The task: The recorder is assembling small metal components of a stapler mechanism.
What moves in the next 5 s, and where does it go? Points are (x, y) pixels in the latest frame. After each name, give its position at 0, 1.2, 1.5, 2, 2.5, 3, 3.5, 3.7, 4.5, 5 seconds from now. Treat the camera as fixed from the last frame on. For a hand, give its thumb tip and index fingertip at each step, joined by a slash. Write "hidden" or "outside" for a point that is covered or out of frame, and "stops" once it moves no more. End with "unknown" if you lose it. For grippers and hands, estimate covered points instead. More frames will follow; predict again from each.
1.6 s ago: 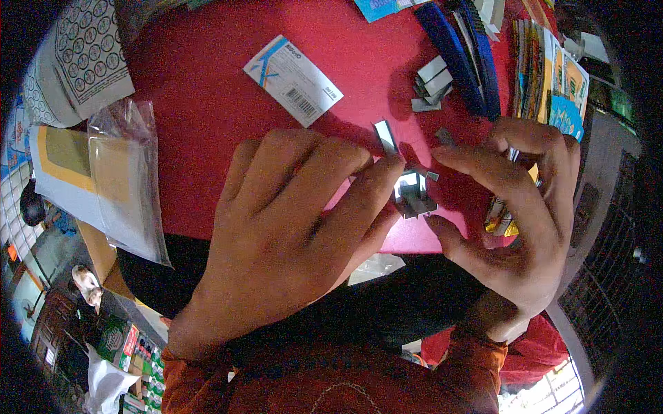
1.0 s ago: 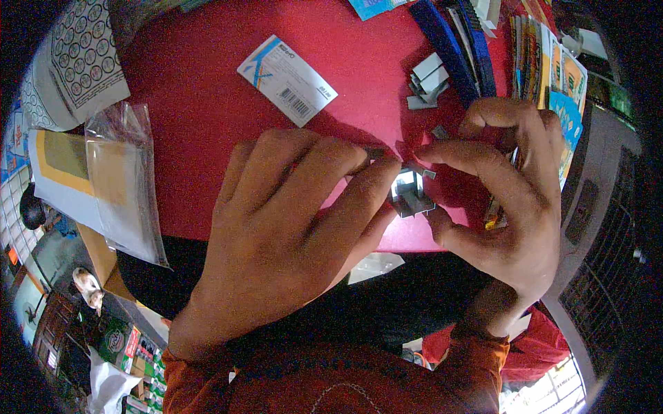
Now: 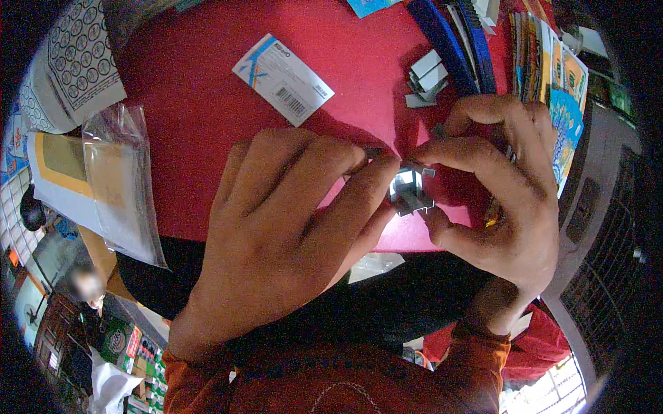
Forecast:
square assembly of interlocked staple strips: (410, 191) (400, 190) (402, 194) (413, 206) (410, 205) (414, 201) (406, 183) (406, 181) (414, 169) (414, 169)
silver staple strip: (422, 169) (416, 169) (416, 169) (416, 169) (416, 169) (416, 169) (416, 169) (416, 169) (432, 135) (464, 103)
left hand: (355, 219)/(390, 168) (345, 221)/(379, 168) (348, 223)/(378, 172) (364, 229)/(392, 188) (362, 229)/(386, 189) (367, 221)/(400, 182) (360, 208)/(387, 165) (360, 206)/(387, 165) (372, 201)/(403, 156) (375, 186)/(408, 143)
right hand: (452, 213)/(443, 152) (453, 219)/(435, 148) (447, 221)/(427, 161) (454, 227)/(438, 191) (443, 238)/(436, 211) (448, 227)/(448, 193) (437, 215)/(436, 189) (439, 217)/(440, 183) (451, 150)/(444, 125) (474, 139)/(481, 111)

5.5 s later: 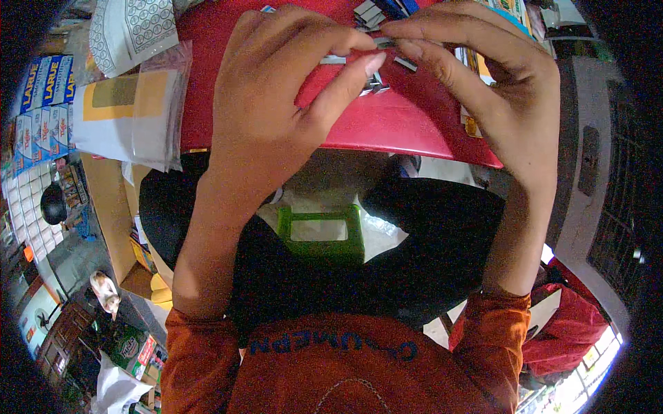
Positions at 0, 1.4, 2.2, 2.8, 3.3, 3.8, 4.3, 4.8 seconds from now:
silver staple strip: (385, 42) (401, 26) (395, 34) (377, 55) (376, 62) stops
left hand: (357, 66)/(358, 43) (385, 47)/(367, 34) (379, 74)/(350, 40) (356, 101)/(333, 51) (364, 98)/(339, 61) (355, 98)/(332, 60) (329, 64)/(316, 45) (326, 59)/(312, 42)
right hand: (420, 49)/(405, 26) (425, 22)/(405, 10) (422, 34)/(417, 26) (397, 53)/(397, 44) (392, 57)/(393, 50) (394, 61)/(395, 55) (402, 48)/(400, 40) (400, 48)/(399, 40)

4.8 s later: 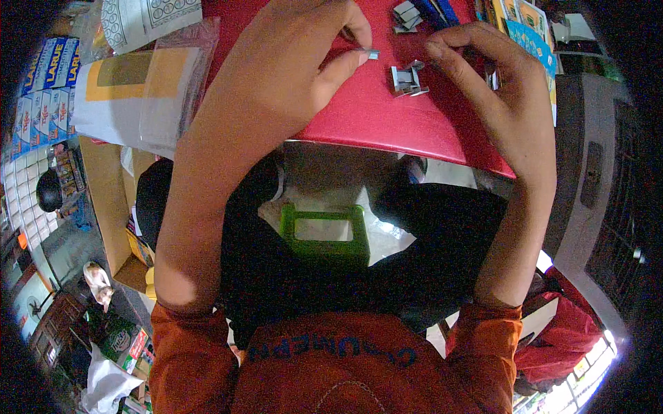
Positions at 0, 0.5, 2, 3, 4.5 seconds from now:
long silver staple strip: (369, 55) (408, 14) (405, 59) (404, 64) hidden
left hand: (371, 56)/(359, 36) (398, 15)/outside (403, 103)/(393, 29) (390, 98)/(375, 57) (402, 26)/(395, 15)
right hand: (442, 55)/(439, 46) (456, 31)/(443, 14) (431, 66)/(421, 45) (441, 66)/(432, 44) (464, 40)/(479, 42)

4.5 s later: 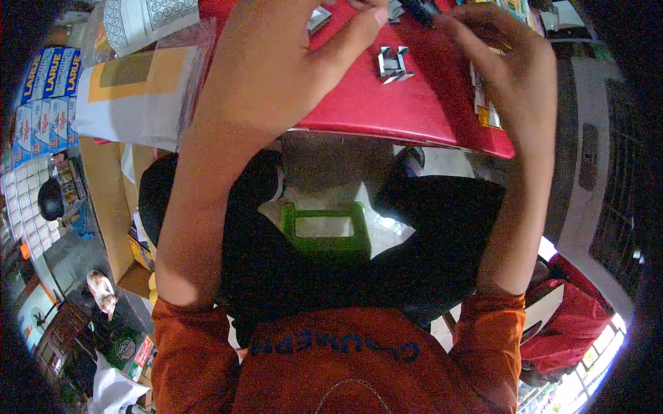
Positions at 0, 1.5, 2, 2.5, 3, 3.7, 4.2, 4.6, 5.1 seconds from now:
short silver staple strip: hidden (411, 46) (400, 54) (392, 51) (393, 50) (399, 42) (400, 42) (403, 43) (419, 36)
left hand: (379, 12)/(372, 4) (396, 93)/(379, 31) (397, 98)/(383, 41) (398, 98)/(378, 34) (400, 97)/(380, 35) (401, 94)/(386, 42) (398, 91)/(382, 40) stops
right hand: (442, 23)/(458, 24) (442, 52)/(437, 34) (427, 57)/(422, 42) (423, 58)/(419, 42) (421, 60)/(417, 41) (432, 44)/(424, 23) (431, 57)/(417, 35) (431, 59)/(420, 35) (425, 50)/(430, 32)

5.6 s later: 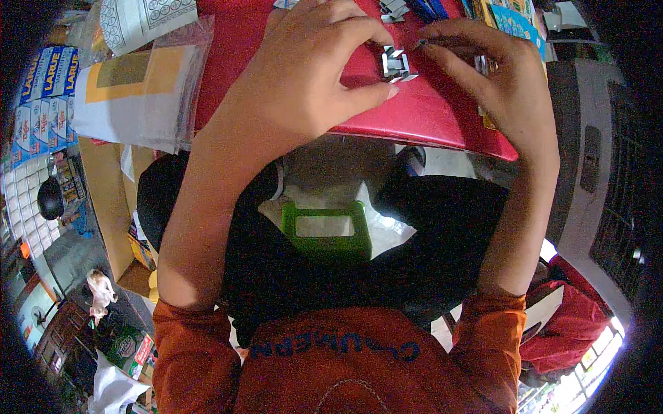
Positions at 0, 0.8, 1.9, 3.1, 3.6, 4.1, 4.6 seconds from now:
short silver staple strip: (421, 43) (405, 45) (403, 50) hidden hidden hidden hidden
left hand: (401, 95)/(387, 41) (401, 94)/(385, 38) (399, 94)/(386, 40) (399, 91)/(385, 39) (395, 89)/(383, 39) (383, 80)/(384, 46) (388, 84)/(374, 40)
right hand: (438, 54)/(432, 34) (432, 52)/(424, 36) (432, 59)/(427, 43) (426, 67)/(406, 35) (431, 86)/(413, 44) (426, 88)/(414, 46) (425, 86)/(417, 44)

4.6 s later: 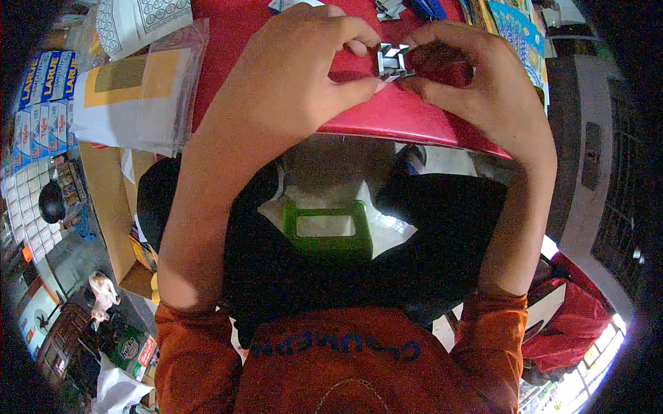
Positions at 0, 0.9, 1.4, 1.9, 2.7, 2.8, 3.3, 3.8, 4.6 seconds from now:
left hand: (385, 84)/(370, 39) (374, 80)/(364, 43) (377, 77)/(365, 43) (382, 76)/(367, 44) (385, 81)/(370, 43) (370, 84)/(359, 41) (388, 96)/(371, 44) (390, 91)/(374, 46) (371, 84)/(374, 41)
right hand: (423, 85)/(414, 43) (423, 76)/(419, 36) (416, 97)/(413, 67) (417, 83)/(413, 65) (417, 83)/(412, 63) (422, 80)/(416, 51) (428, 86)/(414, 37) (421, 86)/(413, 49) (424, 90)/(412, 49)

